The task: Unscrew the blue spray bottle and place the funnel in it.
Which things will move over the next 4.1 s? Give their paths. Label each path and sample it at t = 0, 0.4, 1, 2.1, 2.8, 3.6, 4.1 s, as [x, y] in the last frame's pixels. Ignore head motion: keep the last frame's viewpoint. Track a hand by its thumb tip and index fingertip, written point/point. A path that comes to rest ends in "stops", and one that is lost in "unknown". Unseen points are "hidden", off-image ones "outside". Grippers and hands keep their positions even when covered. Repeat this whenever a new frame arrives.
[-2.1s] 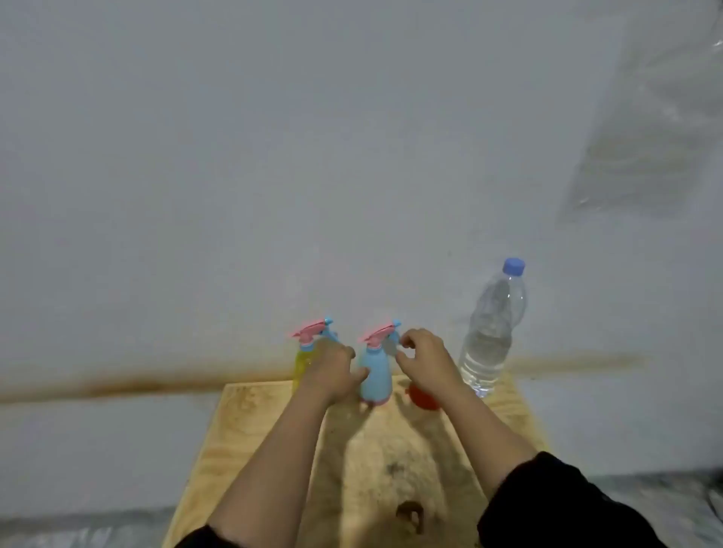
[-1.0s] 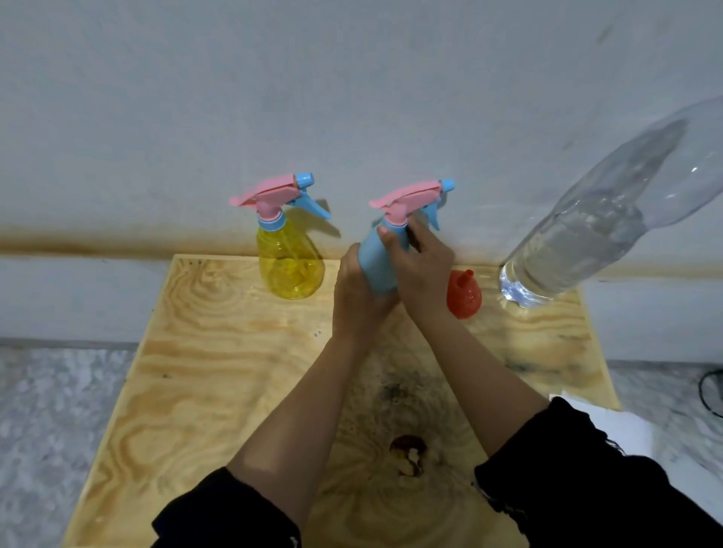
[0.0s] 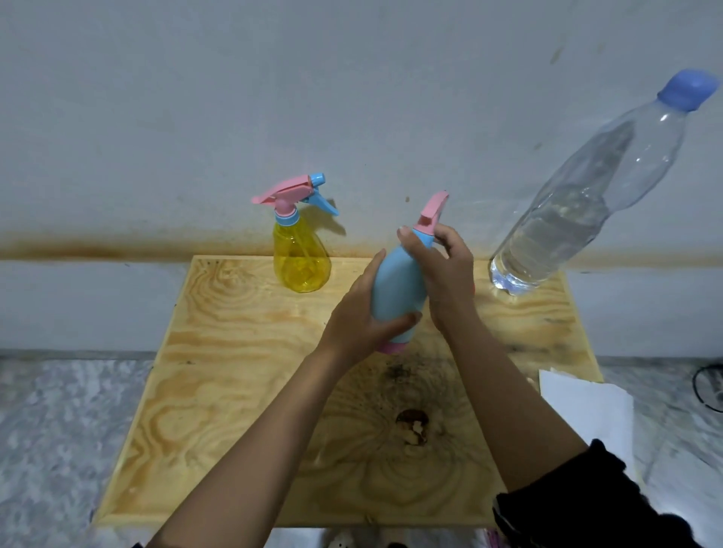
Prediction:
blue spray bottle body: [399, 292] [393, 307] [391, 305] [333, 327] [324, 328] stops
pink and blue spray head: [432, 215] [408, 213] [436, 213] [395, 302] [375, 311] stops
red funnel: [459, 287] [459, 287] [459, 287] [459, 287] [459, 287] [452, 292] [424, 297]
left hand: [422, 310]/[385, 247] [416, 326]/[379, 254] [418, 330]/[374, 255] [358, 353]/[311, 296] [344, 347]/[295, 299] [351, 345]/[296, 297] [346, 340]/[295, 296]
right hand: [400, 231]/[410, 237] [406, 237]/[413, 243] [404, 243]/[400, 241] [387, 322]/[392, 317] [433, 300]/[457, 283] [431, 302]/[462, 273] [396, 314]/[429, 278]

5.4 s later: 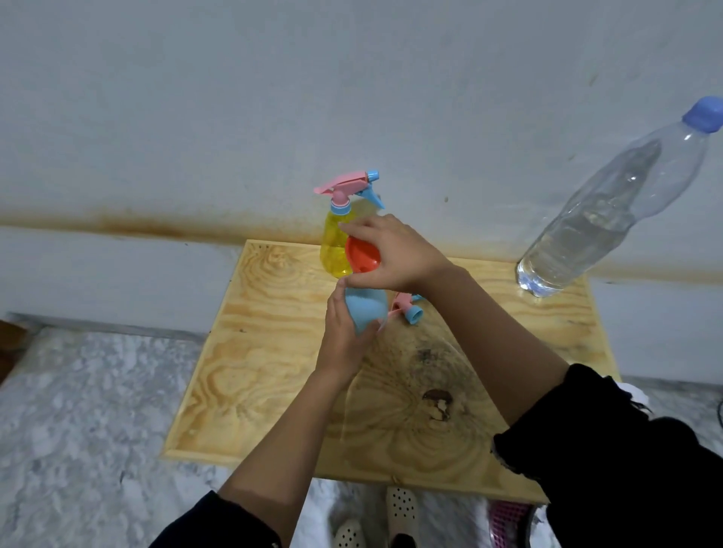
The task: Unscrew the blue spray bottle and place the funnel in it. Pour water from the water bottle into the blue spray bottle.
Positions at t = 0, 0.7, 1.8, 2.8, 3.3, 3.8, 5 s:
red funnel: [363, 254] [349, 260] [364, 261] stops
clear plastic water bottle: [608, 207] [608, 207] [608, 207] [614, 225] [582, 321] [579, 349] [571, 346]
blue water bottle cap: [705, 114] [705, 114] [705, 114] [711, 128] [712, 228] [714, 279] outside
left hand: [381, 314]/[342, 277] [378, 313]/[343, 281] [580, 265]/[551, 220] [680, 223]/[638, 148] [657, 336]/[611, 227] [634, 361]/[624, 260] outside
right hand: [339, 277]/[339, 221] [324, 272]/[331, 227] [666, 255]/[678, 225] [680, 134]/[690, 121] [662, 229]/[676, 216] [668, 332]/[689, 281] [582, 365]/[680, 300]

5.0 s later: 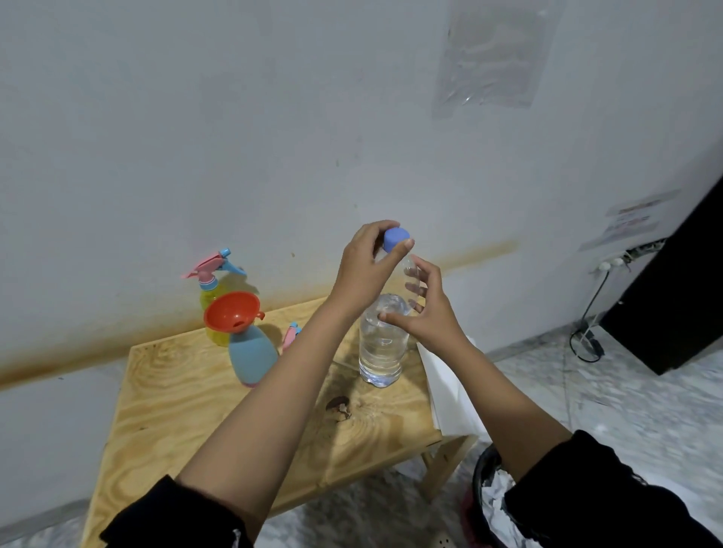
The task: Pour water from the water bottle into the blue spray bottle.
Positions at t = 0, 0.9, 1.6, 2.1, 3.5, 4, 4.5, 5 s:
clear plastic water bottle: [387, 314] [385, 312] [387, 307] [383, 303] [350, 306] [340, 311] stops
blue water bottle cap: [395, 238] [392, 237] [331, 318] [325, 401] stops
left hand: [409, 240]/[399, 227] [407, 241]/[390, 218] [343, 323]/[330, 308] [334, 415]/[326, 398] [345, 290]/[288, 262] [310, 305]/[261, 296] [305, 302]/[265, 304] [300, 303]/[267, 306]
right hand: [378, 315]/[409, 260] [375, 317]/[407, 261] [377, 319]/[409, 260] [379, 318]/[414, 264] [366, 353]/[369, 286] [371, 350]/[352, 286] [378, 341]/[348, 282] [379, 333]/[345, 278]

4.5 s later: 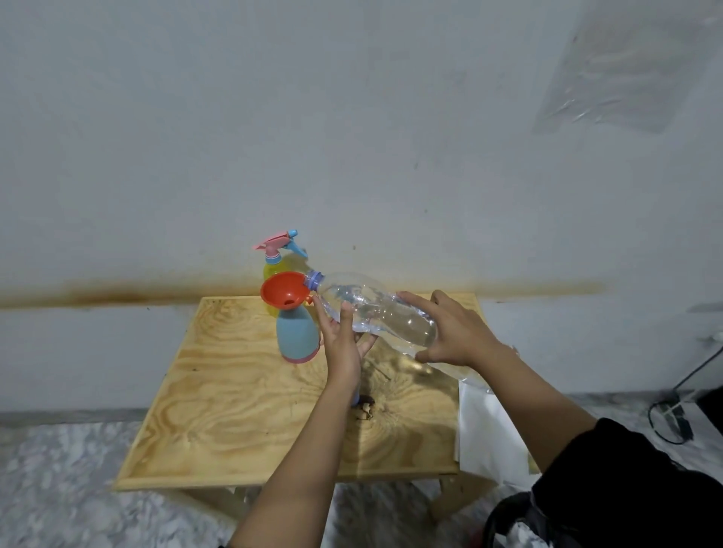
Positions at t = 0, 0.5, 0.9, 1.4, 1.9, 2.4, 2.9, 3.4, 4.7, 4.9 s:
clear plastic water bottle: [387, 316] [388, 313] [388, 312] [390, 311] [391, 314] [391, 316] [385, 318] [424, 306] [457, 311] [458, 311]
left hand: [350, 298]/[314, 291] [346, 298]/[317, 292] [344, 299]/[316, 295] [345, 299]/[318, 295] [346, 303]/[319, 299] [344, 303]/[318, 298] [349, 291]/[315, 280] [427, 274]/[393, 233] [476, 313]/[465, 258] [478, 316]/[470, 261]
right hand: [414, 355]/[397, 288] [416, 347]/[395, 284] [414, 345]/[394, 283] [419, 345]/[395, 282] [419, 349]/[395, 286] [417, 350]/[395, 287] [405, 358]/[397, 288] [413, 352]/[446, 288] [426, 353]/[466, 305] [429, 356]/[468, 307]

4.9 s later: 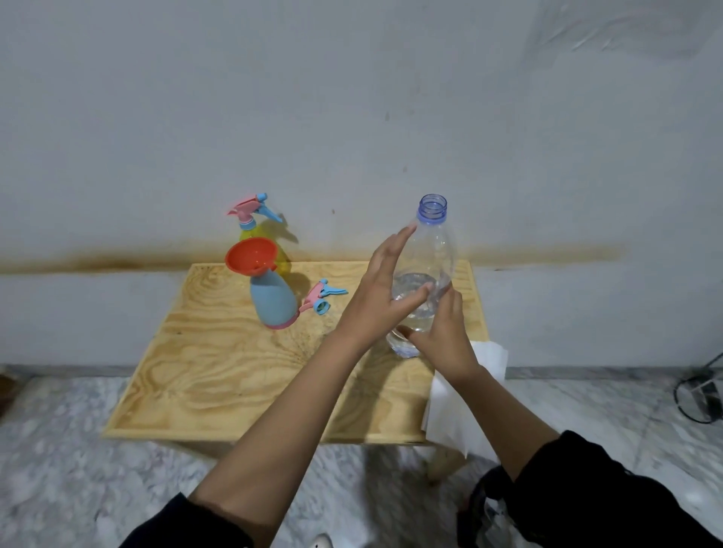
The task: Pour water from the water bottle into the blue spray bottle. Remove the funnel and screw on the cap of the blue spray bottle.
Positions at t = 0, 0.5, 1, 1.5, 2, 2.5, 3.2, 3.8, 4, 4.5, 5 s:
pink and blue spray head: [316, 296] [316, 296] [316, 296] [316, 296] [316, 296] [316, 296] [316, 296] [316, 296] [316, 296] [314, 293] [304, 272]
red funnel: [252, 256] [252, 256] [252, 256] [245, 255] [241, 253] [235, 248] [332, 290] [345, 305] [341, 300] [349, 302] [349, 302]
left hand: [432, 284]/[417, 221] [394, 297]/[379, 265] [258, 304]/[231, 291] [267, 293]/[268, 281] [272, 292]/[269, 271] [270, 292]/[266, 274] [269, 292]/[264, 275] [270, 293]/[259, 274] [272, 294]/[258, 273] [266, 296]/[251, 276] [269, 295]/[252, 276]
right hand: [394, 325]/[441, 275] [414, 362]/[420, 345] [273, 288]/[295, 256] [227, 270]/[260, 229] [226, 268]/[262, 230] [225, 267]/[257, 231] [321, 306]/[362, 279] [337, 317]/[377, 290] [334, 307]/[372, 278] [308, 308]/[322, 294] [302, 290]/[311, 279]

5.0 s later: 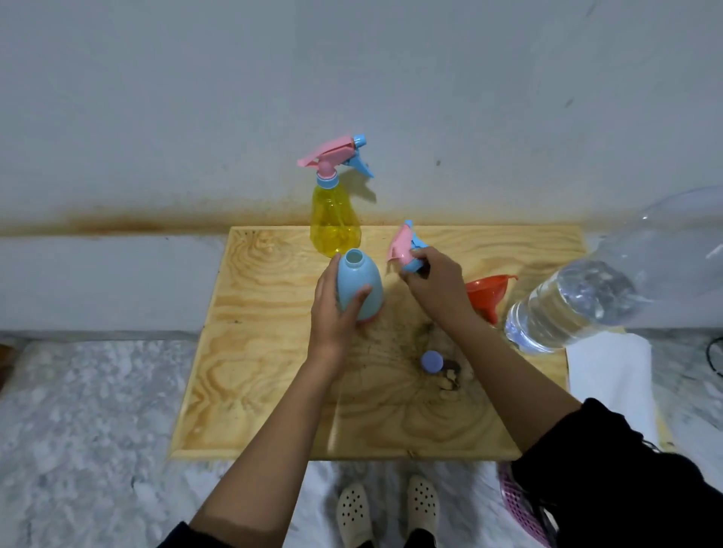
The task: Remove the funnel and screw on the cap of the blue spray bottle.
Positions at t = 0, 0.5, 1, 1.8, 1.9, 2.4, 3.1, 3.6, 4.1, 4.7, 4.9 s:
blue spray bottle body: [359, 286] [359, 288] [358, 290] [359, 288] [360, 287] [375, 284] [376, 266] [377, 261] [374, 258] [376, 267] [380, 273]
pink and blue spray head: [404, 246] [400, 151] [391, 151] [363, 230] [357, 227] [381, 209] [403, 166] [371, 159] [379, 152] [402, 165] [410, 173]
left hand: [369, 281]/[337, 252] [365, 283]/[339, 253] [366, 284]/[340, 255] [373, 312]/[334, 264] [374, 309]/[334, 261] [389, 308]/[355, 244] [399, 286]/[356, 212] [403, 286]/[356, 210] [400, 287]/[354, 208] [404, 297]/[357, 217] [406, 306]/[361, 221]
right hand: [404, 271]/[412, 256] [382, 199]/[395, 169] [369, 192]/[388, 164] [354, 261]/[357, 242] [353, 259]/[354, 241] [380, 239]/[370, 226] [380, 201]/[382, 198] [388, 201]/[383, 185] [388, 196]/[394, 184] [376, 206]/[383, 189] [389, 209]/[383, 196]

